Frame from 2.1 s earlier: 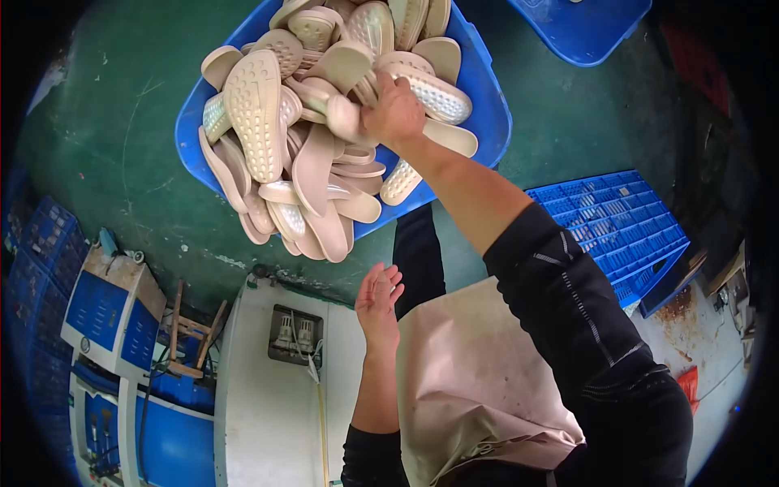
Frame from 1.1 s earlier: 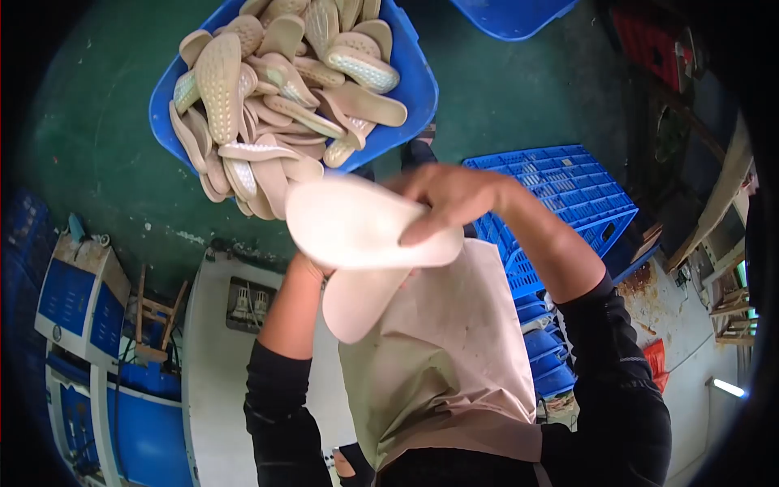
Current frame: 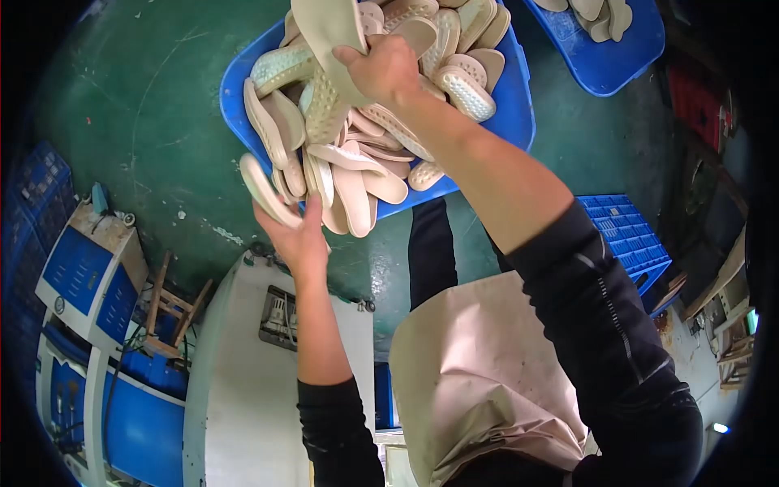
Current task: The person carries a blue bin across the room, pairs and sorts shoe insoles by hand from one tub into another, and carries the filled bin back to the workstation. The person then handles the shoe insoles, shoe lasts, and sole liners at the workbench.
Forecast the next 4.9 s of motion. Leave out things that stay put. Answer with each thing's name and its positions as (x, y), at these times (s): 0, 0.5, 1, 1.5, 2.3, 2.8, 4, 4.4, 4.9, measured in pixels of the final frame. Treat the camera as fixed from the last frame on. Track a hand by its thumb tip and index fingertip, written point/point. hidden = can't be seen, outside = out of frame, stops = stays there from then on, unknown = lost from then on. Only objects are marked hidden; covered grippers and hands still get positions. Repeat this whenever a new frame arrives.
bunch of beige insoles: (269, 191) (569, 169) hidden hidden hidden hidden hidden hidden hidden
beige studded insole: (331, 43) (603, 117) (631, 307) hidden hidden hidden hidden hidden hidden
stack of beige studded insoles: (466, 93) (466, 93) (466, 93) (449, 78) (486, 208) (497, 247) (448, 264) (438, 280) (422, 282)
left hand: (315, 198)/(265, 197) (528, 228)/(493, 145) (582, 189)/(552, 162) (443, 224)/(431, 214) (459, 228)/(477, 197) (451, 216)/(511, 231) (464, 258)/(460, 250) (443, 271)/(443, 263) (414, 269)/(419, 261)
right hand: (337, 57)/(361, 59) (615, 160)/(596, 159) (625, 311)/(634, 311) (464, 89)/(481, 64) (518, 224)/(504, 191) (545, 275)/(532, 250) (597, 327)/(597, 324) (529, 211)/(530, 202) (369, 138)/(374, 115)

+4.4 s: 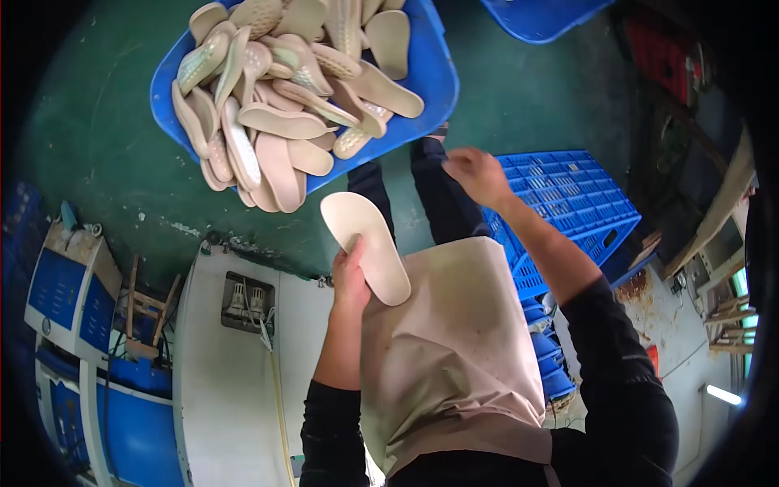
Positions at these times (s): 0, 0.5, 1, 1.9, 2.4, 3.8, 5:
stack of beige studded insoles: (365, 247) (350, 250) (371, 143) hidden hidden hidden hidden
beige insole: (282, 121) (275, 119) (420, 173) hidden hidden hidden hidden
beige insole with shiny studs: hidden hidden hidden (374, 80) (385, 227) (443, 115) hidden
pair of beige insoles: hidden hidden hidden (295, 66) (315, 160) (399, 170) (348, 177)
left hand: (358, 237)/(362, 228) (333, 237)/(340, 230) (337, 181)/(375, 153) (276, 202)/(300, 181) (274, 213)/(320, 170) (413, 198)/(395, 160) (355, 201)/(351, 186)
right hand: (447, 166)/(452, 157) (276, 116)/(280, 94) (425, 159)/(410, 152) (315, 104)/(317, 68) (375, 257)/(353, 220) (536, 137)/(516, 119) (374, 47)/(390, 47)

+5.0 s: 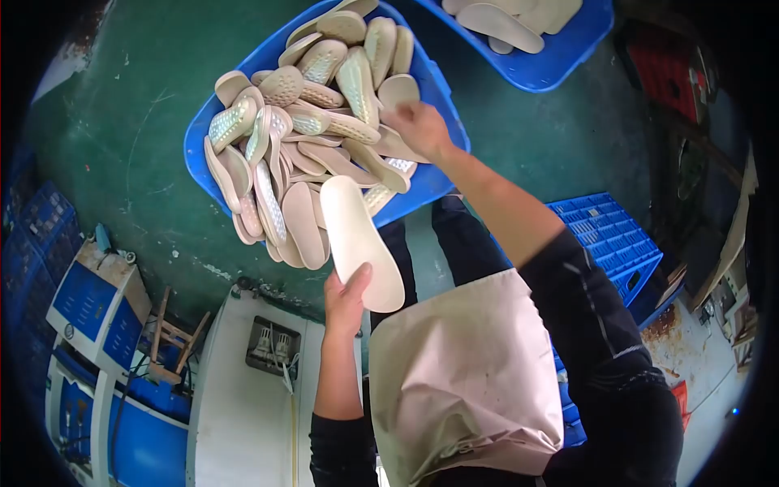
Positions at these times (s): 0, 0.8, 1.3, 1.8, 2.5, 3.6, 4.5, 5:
beige insole with shiny studs: hidden (549, 148) (549, 148) (549, 148) (555, 149) (602, 310) hidden hidden
pair of beige insoles: (362, 243) (557, 3) hidden hidden hidden hidden hidden hidden
stack of beige insoles: (380, 49) (380, 49) (366, 37) (354, 196) (417, 215) (489, 263) (360, 264) (336, 208)
beige studded insole: (403, 51) (403, 51) (403, 51) (403, 51) (403, 51) (403, 51) (375, 63) (369, 126)
left hand: (367, 267)/(365, 251) (537, 119)/(492, 93) (340, 213)/(342, 206) (344, 193)/(379, 183) (426, 224)/(413, 200) (508, 271)/(500, 254) (366, 259)/(367, 249) (361, 219)/(332, 203)
right hand: (382, 117)/(399, 114) (572, 39)/(594, 41) (363, 56)/(390, 41) (408, 251)/(373, 238) (547, 164)/(566, 147) (607, 293)/(600, 281) (356, 85)/(370, 64) (359, 138)/(358, 110)

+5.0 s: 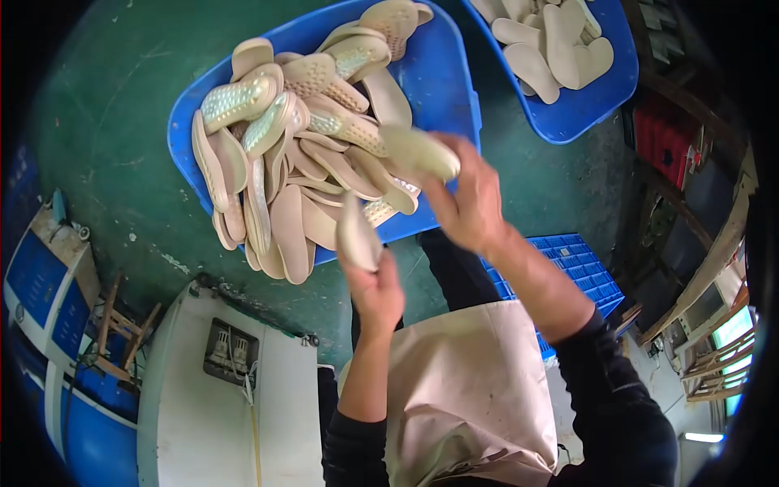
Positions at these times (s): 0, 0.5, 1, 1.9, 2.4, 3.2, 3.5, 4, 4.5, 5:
beige studded insole: (420, 152) (650, 96) hidden hidden hidden hidden hidden hidden hidden hidden
bunch of beige studded insoles: (355, 56) (355, 56) (364, 77) (426, 247) (437, 268) (488, 321) (508, 297) (666, 143) hidden hidden
beige insole: hidden hidden hidden hidden hidden (539, 329) (554, 319) (581, 356) hidden hidden
bunch of beige shiny insoles: hidden (271, 123) (271, 123) (271, 123) (271, 123) (271, 123) (271, 123) (271, 123) (271, 123) (302, 155)
left hand: (385, 250)/(352, 227) (624, 223)/(631, 155) (363, 256)/(353, 241) (408, 254)/(427, 228) (454, 316)/(437, 241) (486, 358)/(476, 298) (529, 326)/(519, 278) (667, 210)/(636, 163) (341, 320)/(328, 307) (258, 330)/(258, 318)
right hand: (425, 172)/(433, 140) (654, 95)/(689, 100) (369, 94)/(387, 66) (472, 282)/(478, 247) (605, 255)/(594, 239) (567, 275)/(538, 250) (555, 298)/(547, 264) (591, 340)/(589, 335) (430, 253)/(451, 197) (308, 148)/(343, 117)

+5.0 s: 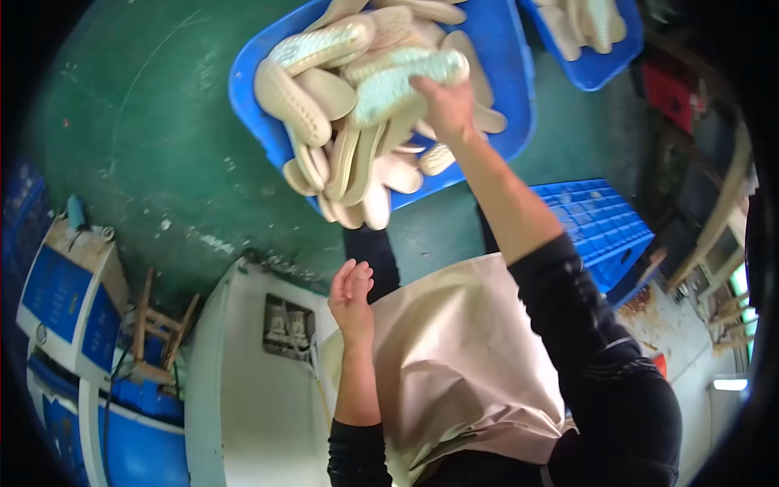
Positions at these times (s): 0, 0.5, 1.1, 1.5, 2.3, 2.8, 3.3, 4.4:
bunch of beige shiny insoles: (404, 88) (474, 234) (558, 272) (545, 230) (543, 263) (364, 275) (317, 263) (284, 241)
beige insole: hidden hidden hidden (558, 168) (609, 134) hidden hidden hidden
beige insole: hidden hidden hidden hidden hidden hidden (295, 203) (272, 262)
left hand: (359, 272)/(353, 262) (441, 223)/(496, 200) (531, 230)/(521, 201) (586, 245)/(533, 170) (541, 253)/(539, 199) (331, 268)/(357, 237) (278, 258)/(303, 234) (282, 248)/(276, 232)
right hand: (412, 81)/(435, 59) (505, 338)/(489, 313) (597, 281)/(616, 254) (568, 198)/(566, 183) (629, 140)/(616, 137) (374, 119)/(397, 96) (347, 235)/(349, 216) (363, 133)/(354, 113)

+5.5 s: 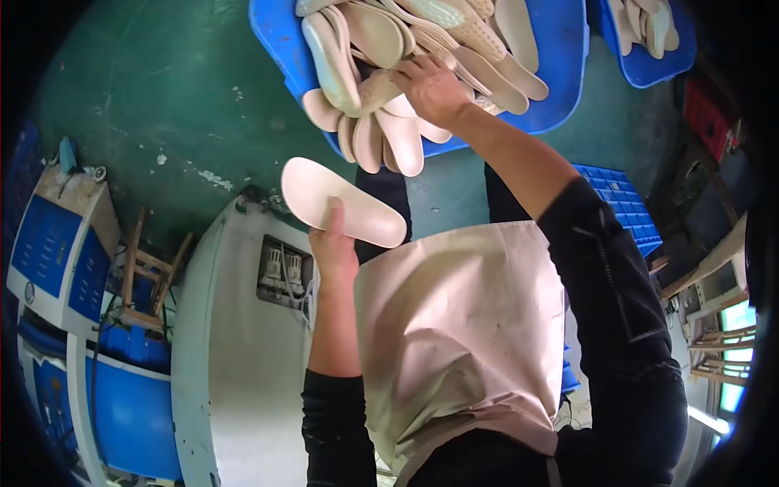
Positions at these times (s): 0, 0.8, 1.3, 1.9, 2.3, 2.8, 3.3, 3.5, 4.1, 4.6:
bunch of beige shiny insoles: (343, 202) (405, 154) (495, 188) (657, 282) hidden hidden hidden hidden hidden hidden
pair of beige insoles: hidden (418, 94) (539, 146) (629, 307) (514, 200) (383, 147) hidden hidden hidden hidden
stack of beige insoles: hidden hidden hidden (401, 106) (401, 106) (401, 106) (401, 106) (405, 107) (485, 165) (661, 42)
left hand: (334, 200)/(333, 192) (405, 151)/(396, 149) (503, 185)/(471, 156) (631, 327)/(640, 293) (425, 209)/(408, 201) (384, 236)/(377, 228) (376, 200)/(351, 195) (360, 158)/(333, 155) (440, 176)/(440, 158) (353, 149)/(332, 145)
right hand: (409, 89)/(395, 77) (439, 100)/(439, 85) (551, 156)/(536, 154) (630, 319)/(623, 320) (544, 197)/(540, 185) (413, 134)/(412, 131) (602, 72)/(611, 57) (432, 118)/(448, 96) (507, 187)/(503, 157) (585, 109)/(584, 98)

